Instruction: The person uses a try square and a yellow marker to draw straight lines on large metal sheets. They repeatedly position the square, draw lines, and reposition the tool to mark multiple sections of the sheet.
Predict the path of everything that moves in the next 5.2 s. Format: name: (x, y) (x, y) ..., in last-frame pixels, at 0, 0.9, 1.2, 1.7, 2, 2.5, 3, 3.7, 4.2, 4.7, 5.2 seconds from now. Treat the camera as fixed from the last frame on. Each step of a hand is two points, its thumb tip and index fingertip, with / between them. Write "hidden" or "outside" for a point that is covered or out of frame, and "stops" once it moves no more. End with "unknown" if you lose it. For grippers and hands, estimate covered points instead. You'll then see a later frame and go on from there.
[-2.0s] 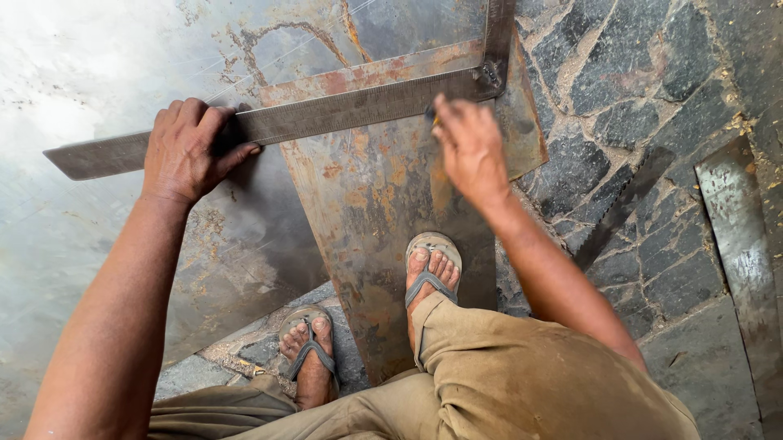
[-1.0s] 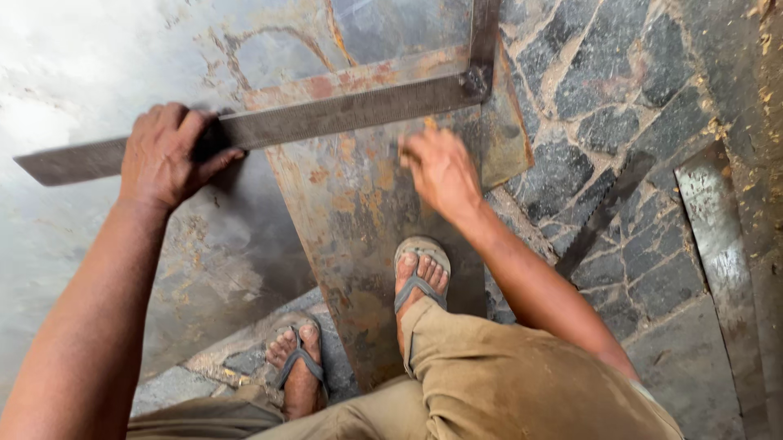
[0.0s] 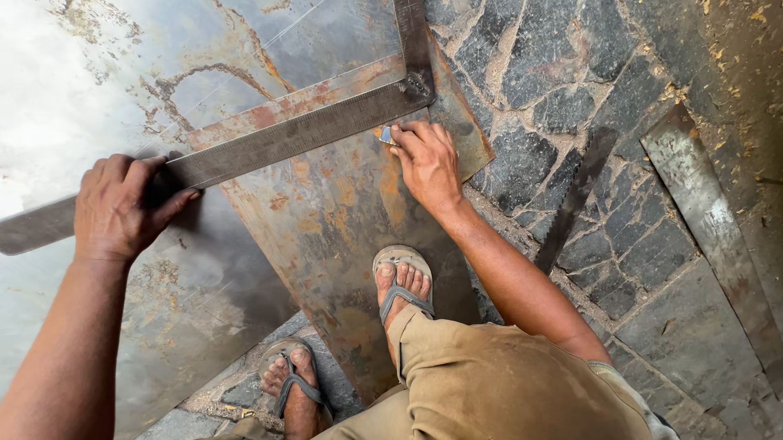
steel L-shaped try square: (257, 149) (249, 154) (250, 145) (342, 106) (343, 112) (344, 117) (343, 119) (342, 116) (346, 114) stops
small yellow marker: (390, 136) (390, 133) (392, 140) (460, 74) (455, 58) (457, 71) (458, 73) (449, 77) (407, 123) (412, 179) (399, 129)
left hand: (191, 199)/(156, 173) (187, 201)/(157, 167) (188, 198)/(157, 168) (287, 147)/(258, 120) (287, 154)/(254, 123) (289, 155)/(257, 130) (289, 155)/(256, 131) (287, 154)/(256, 133) (289, 154)/(259, 127) (288, 149)/(262, 114) (288, 152)/(260, 123)
right hand: (395, 148)/(394, 130) (394, 146)/(390, 131) (398, 158)/(401, 155) (458, 103)/(456, 42) (453, 90)/(450, 38) (453, 102)/(455, 57) (453, 104)/(454, 56) (444, 97)/(449, 56) (409, 134)/(408, 118) (415, 181)/(412, 174) (411, 143)/(410, 138)

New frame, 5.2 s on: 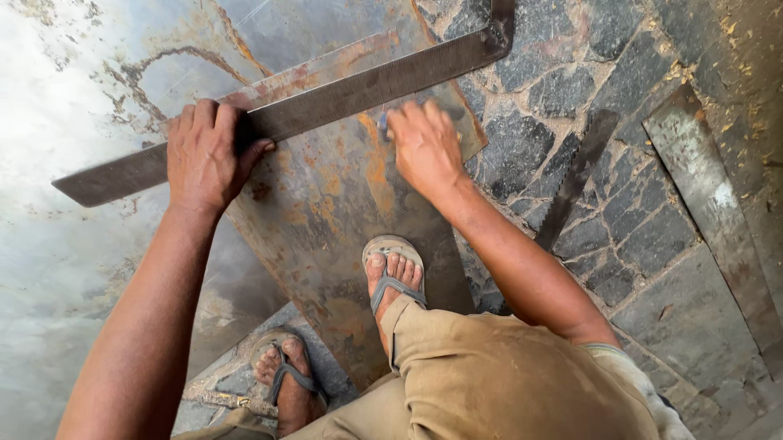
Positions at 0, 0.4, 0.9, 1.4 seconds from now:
small yellow marker: (385, 123) (400, 141) (402, 114) (407, 119)
right hand: (398, 139)/(397, 133) (403, 155)/(407, 135) (405, 126)/(406, 110) (410, 141)/(411, 123)

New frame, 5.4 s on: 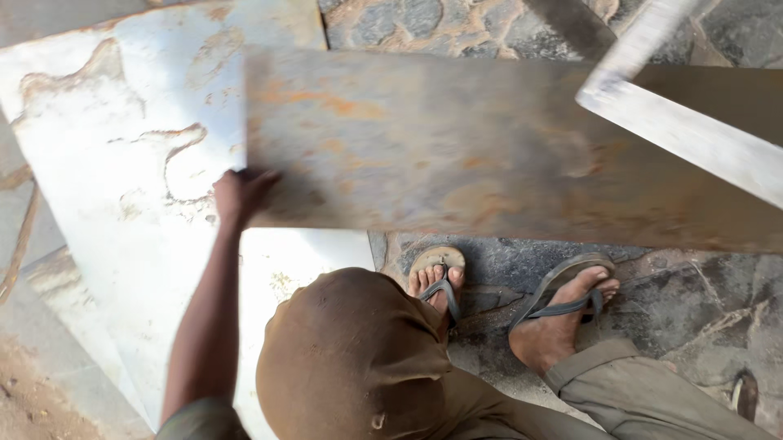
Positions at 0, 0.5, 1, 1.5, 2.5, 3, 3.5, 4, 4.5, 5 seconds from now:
steel L-shaped try square: hidden (508, 143) (461, 138) (456, 139) (447, 132) (498, 133) (437, 147) (433, 145) (436, 146) (588, 114)
small yellow marker: hidden (540, 145) (511, 137) (509, 139) (770, 146) outside (691, 153) (672, 150) (666, 235) outside
long rusty metal sheet: (551, 149) (564, 154) (778, 147) stops
left hand: (274, 181)/(257, 195) (351, 175)/(330, 181) (391, 139)/(387, 124) (386, 144)/(385, 118) (386, 133)/(385, 116) (377, 141)/(379, 126) (362, 147)/(364, 130) (366, 145)/(365, 130) (364, 157)/(360, 135) (530, 119)/(531, 96)

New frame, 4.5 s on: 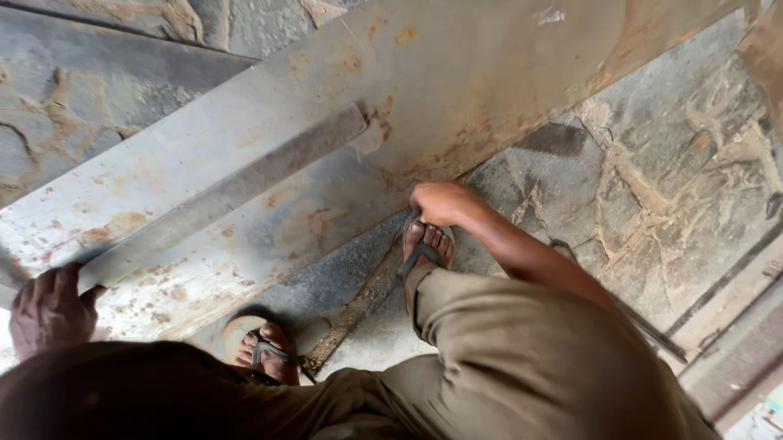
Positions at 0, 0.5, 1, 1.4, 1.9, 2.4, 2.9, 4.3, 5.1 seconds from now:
steel L-shaped try square: (190, 218) (297, 118) (499, 35) (499, 12) (491, 27) (529, 30) (482, 64) (514, 38) (489, 49)
small yellow marker: (414, 210) (629, 242) outside outside outside outside (563, 16) outside outside
left hand: (105, 292)/(77, 280) (236, 165)/(218, 142) (425, 94)/(418, 58) (417, 68)/(416, 47) (413, 96)/(403, 60) (449, 62)/(440, 57) (419, 91)/(408, 82) (447, 55)/(437, 40) (372, 127)/(359, 115)
right hand: (429, 215)/(417, 207) (611, 260)/(628, 232) outside outside (549, 9)/outside (585, 18)/outside (555, 44)/(557, 2) (591, 32)/outside outside

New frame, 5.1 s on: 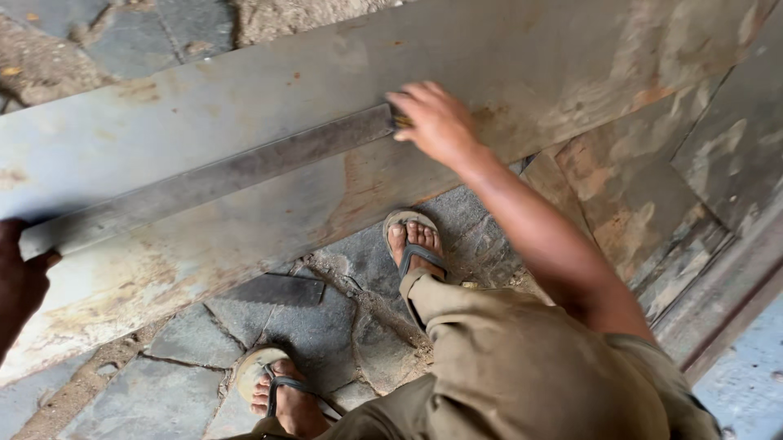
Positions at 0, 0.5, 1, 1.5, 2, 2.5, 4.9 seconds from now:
steel L-shaped try square: (177, 193) (199, 184) (125, 208) (145, 203) (142, 193) (181, 190) (415, 70)
small yellow marker: (400, 120) (368, 112) (384, 108) (397, 137) (393, 134) (352, 125) (510, 168)
long rusty metal sheet: (306, 153) (306, 153) (306, 153) (306, 153) (306, 153) (306, 153) (206, 141)
left hand: (59, 251)/(31, 238) (177, 213)/(152, 184) (317, 140)/(314, 125) (324, 149)/(313, 123) (325, 145)/(316, 122) (333, 141)/(322, 124) outside
right hand: (400, 140)/(395, 96) (382, 106)/(380, 99) (390, 128)/(386, 93) (399, 146)/(401, 133) (404, 150)/(400, 144) (365, 137)/(366, 122) (495, 155)/(503, 157)

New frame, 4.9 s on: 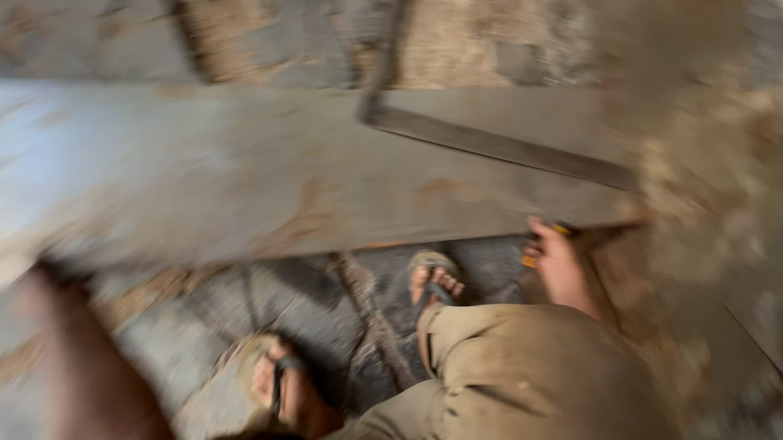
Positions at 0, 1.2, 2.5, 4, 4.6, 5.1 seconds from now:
steel L-shaped try square: (477, 144) (408, 131) (387, 161) stops
small yellow marker: (546, 241) hidden (467, 136) hidden (542, 126) (534, 134)
long rusty metal sheet: (306, 171) (386, 168) stops
left hand: (95, 227)/(100, 228) (383, 130)/(391, 85) (297, 173)/(289, 157) (291, 193)/(277, 170) (284, 199)/(273, 178) (286, 201)/(280, 181)
right hand: (533, 225)/(541, 231) (490, 191)/(505, 163) (457, 155)/(466, 129) unknown

